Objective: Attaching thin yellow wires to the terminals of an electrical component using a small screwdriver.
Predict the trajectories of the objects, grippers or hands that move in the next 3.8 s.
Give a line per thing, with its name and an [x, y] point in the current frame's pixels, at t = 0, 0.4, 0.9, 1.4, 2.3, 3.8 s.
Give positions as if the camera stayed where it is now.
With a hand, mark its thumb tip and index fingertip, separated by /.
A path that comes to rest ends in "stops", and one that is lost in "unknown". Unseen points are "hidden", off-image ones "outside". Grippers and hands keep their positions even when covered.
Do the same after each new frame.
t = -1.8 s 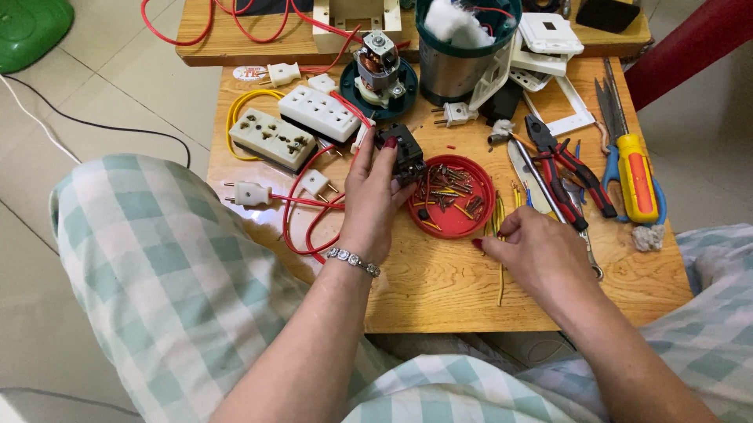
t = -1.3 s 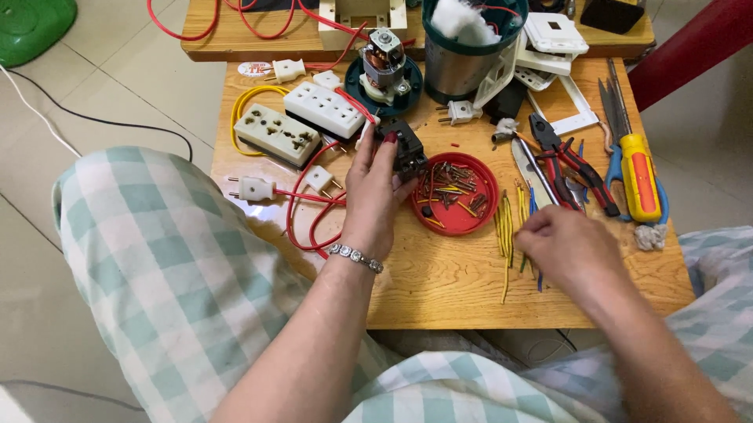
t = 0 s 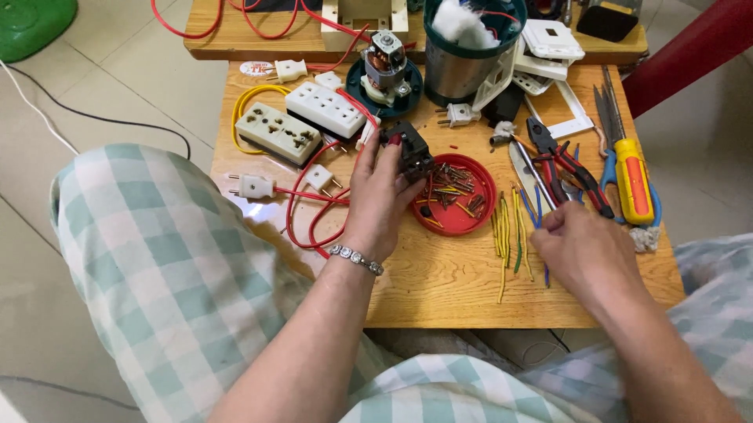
thin blue wire: [528, 209] [528, 209] [528, 209] [538, 245] hidden hidden
thin blue wire: [539, 203] [556, 188] [534, 207] [531, 202] hidden hidden
right hand: [541, 236]/[551, 234] [562, 211]/[565, 192] [544, 228]/[542, 227] [535, 237]/[539, 228] [532, 230]/[541, 228] [474, 200]/[482, 194]

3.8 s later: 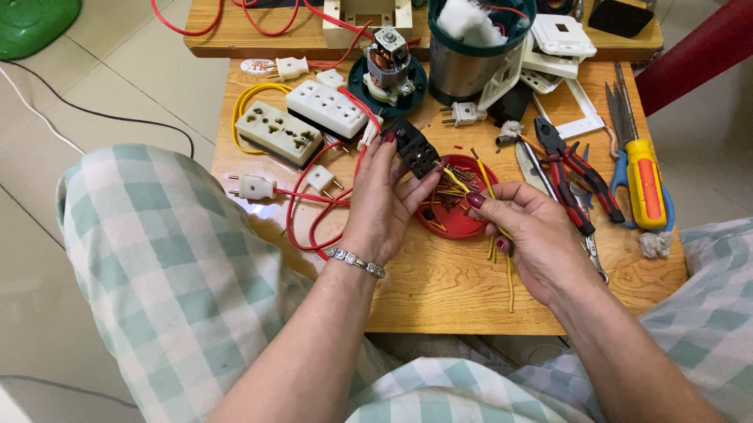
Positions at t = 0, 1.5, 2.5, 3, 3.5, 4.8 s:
black circuit breaker: [412, 147] [427, 145] [421, 128] [419, 132] [409, 134] [381, 121]
thin yellow wire: [459, 184] [488, 218] [469, 208] [467, 219] [449, 214] [409, 201]
left hand: [389, 138]/[380, 134] [416, 142]/[397, 123] [426, 135]/[391, 92] [442, 176]/[392, 96] [437, 165]/[378, 102] [403, 162]/[355, 77]
right hand: [475, 200]/[483, 194] [478, 202]/[481, 202] [469, 194]/[463, 197] [471, 205]/[460, 200] [478, 195]/[478, 174] [522, 209]/[527, 211]

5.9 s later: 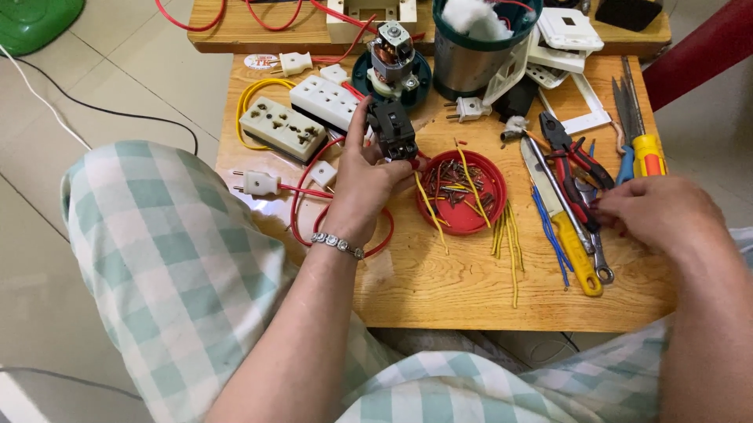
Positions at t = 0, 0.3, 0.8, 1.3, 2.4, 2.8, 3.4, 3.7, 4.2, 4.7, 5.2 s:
black circuit breaker: [393, 129] [393, 131] [366, 131] [362, 125] [377, 139] [378, 138] [378, 128] [388, 129] [386, 129] [393, 133] [406, 134]
thin yellow wire: [432, 211] [433, 213] [406, 210] [407, 206] [412, 220] [415, 217] [418, 207] [424, 207] [428, 205] [423, 207] [427, 219]
small orange screwdriver: hidden hidden hidden hidden hidden [558, 166] [558, 166] [558, 166] [563, 165] [473, 166] [487, 166]
red and black pliers: [572, 162] [572, 162] [572, 162] [572, 162] [564, 171] [593, 150] [577, 143] [570, 133] [577, 126] stops
left hand: [410, 170]/[368, 96] [411, 173]/[368, 97] [381, 174]/[338, 99] [383, 166]/[330, 88] [389, 181]/[349, 104] [390, 179]/[349, 100] [391, 169]/[349, 92] [397, 169]/[361, 93] [402, 168]/[361, 96] [403, 175]/[371, 92] [412, 181]/[386, 92]
right hand: [602, 207]/[606, 212] [599, 205]/[602, 199] [600, 202]/[605, 203] [585, 212]/[589, 216] [607, 188]/[610, 178] [645, 170]/[648, 161] [629, 168]/[633, 160] [613, 159]/[619, 150] [576, 180]/[577, 173] [493, 180]/[483, 170] [503, 172]/[496, 165]

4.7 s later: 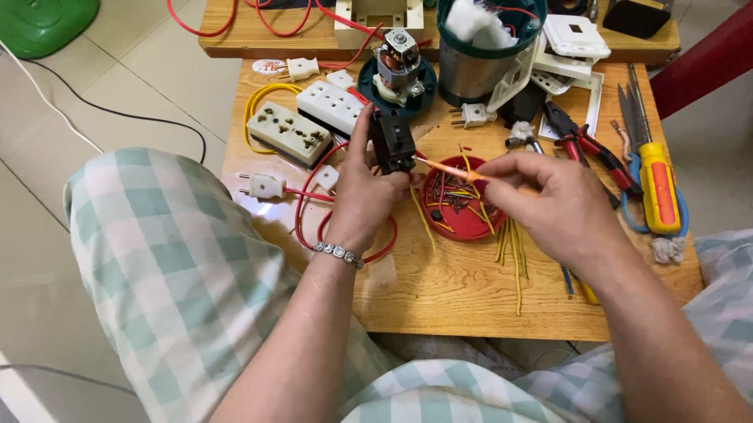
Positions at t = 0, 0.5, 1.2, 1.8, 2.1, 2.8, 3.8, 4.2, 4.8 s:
black circuit breaker: [393, 141] [406, 143] [408, 139] [406, 129] [404, 130] [410, 129] [403, 134] [414, 147] [424, 154]
thin yellow wire: [422, 216] [426, 228] [434, 222] [452, 215] [437, 182] [440, 180] [451, 214] [455, 233] [450, 236]
small orange screwdriver: [473, 176] [486, 177] [487, 149] [451, 181] [452, 178] [457, 176] [479, 172] [543, 127] [513, 142]
left hand: [403, 183]/[371, 100] [412, 189]/[386, 101] [420, 170]/[389, 112] [421, 168]/[377, 102] [420, 171]/[378, 97] [435, 164]/[382, 92] [420, 172]/[376, 101] [426, 196]/[398, 115] [428, 200]/[408, 118]
right hand: [493, 191]/[483, 180] [503, 183]/[496, 176] [525, 163]/[502, 138] [446, 202]/[442, 219] [451, 200]/[446, 218] [449, 200]/[448, 212] [462, 203]/[458, 182] [539, 128]/[531, 111] [505, 147]/[516, 127]

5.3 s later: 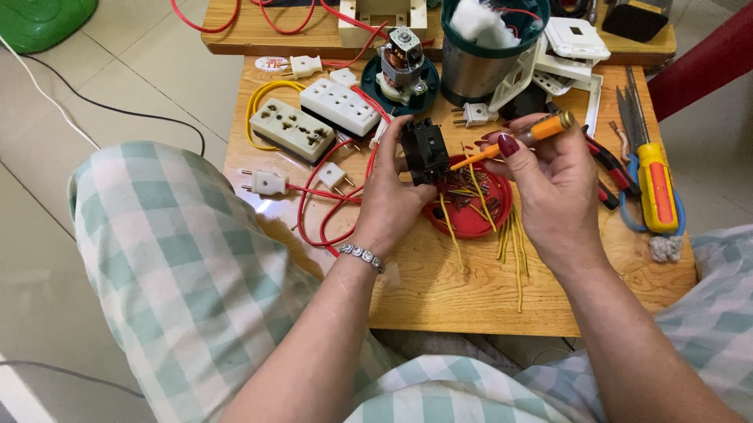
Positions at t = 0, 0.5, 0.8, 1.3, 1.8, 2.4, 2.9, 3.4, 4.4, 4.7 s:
black circuit breaker: [425, 150] [419, 147] [421, 151] [423, 157] [422, 157] [405, 144] [399, 147] [408, 160] stops
thin yellow wire: [452, 233] [444, 228] [443, 232] [439, 237] [440, 238] [429, 226] [396, 234] [400, 244] stops
small orange screwdriver: [515, 141] [509, 144] [507, 144] [503, 152] [506, 153] [487, 159] [463, 183] [464, 194] [475, 189] [468, 191]
left hand: [428, 195]/[409, 115] [423, 193]/[404, 110] [427, 195]/[406, 111] [426, 203]/[416, 120] [426, 198]/[413, 118] [412, 188]/[394, 106] [392, 185]/[397, 110] [399, 197]/[410, 124] [412, 193]/[414, 121] [412, 194]/[416, 122]
right hand: [508, 146]/[518, 125] [503, 150]/[511, 124] [500, 151]/[508, 132] [494, 164]/[501, 143] [490, 158]/[511, 153] [510, 155]/[493, 150] [483, 195]/[475, 183] [491, 193]/[480, 202] [489, 199]/[484, 190] [487, 196]/[482, 204]

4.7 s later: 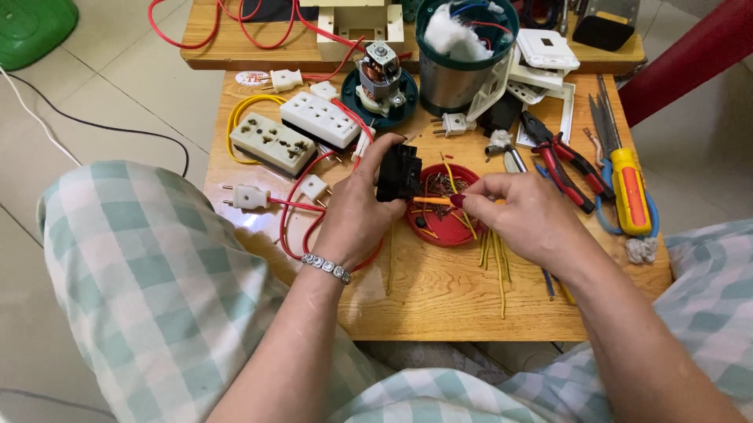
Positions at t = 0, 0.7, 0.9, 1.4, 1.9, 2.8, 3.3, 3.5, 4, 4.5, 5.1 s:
black circuit breaker: [399, 173] [398, 171] [398, 170] [402, 174] [406, 176] [405, 169] [405, 167] [403, 168] [395, 153] [374, 137] [371, 139]
thin yellow wire: [389, 258] [383, 259] [383, 257] [380, 262] [377, 266] [380, 262] [380, 262] [378, 263] [403, 238] [428, 213] [433, 210]
small orange screwdriver: [453, 201] [452, 203] [445, 204] [441, 211] [440, 214] [454, 218] [432, 204] [427, 203] [434, 194] [456, 181] [470, 178]
left hand: [398, 205]/[400, 134] [394, 205]/[398, 131] [397, 204]/[401, 131] [397, 208]/[406, 135] [403, 209]/[417, 137] [400, 201]/[410, 127] [399, 201]/[412, 129] [398, 200]/[410, 128] [400, 191]/[391, 115] [394, 147]/[351, 118] [392, 148]/[345, 121]
right hand: [471, 205]/[468, 213] [459, 211]/[460, 207] [463, 214]/[456, 218] [463, 214]/[449, 218] [464, 219]/[446, 220] [450, 201]/[438, 221] [455, 212]/[437, 210] [448, 213]/[431, 207] [455, 213]/[434, 206] [428, 201]/[425, 213] [439, 194]/[430, 206]

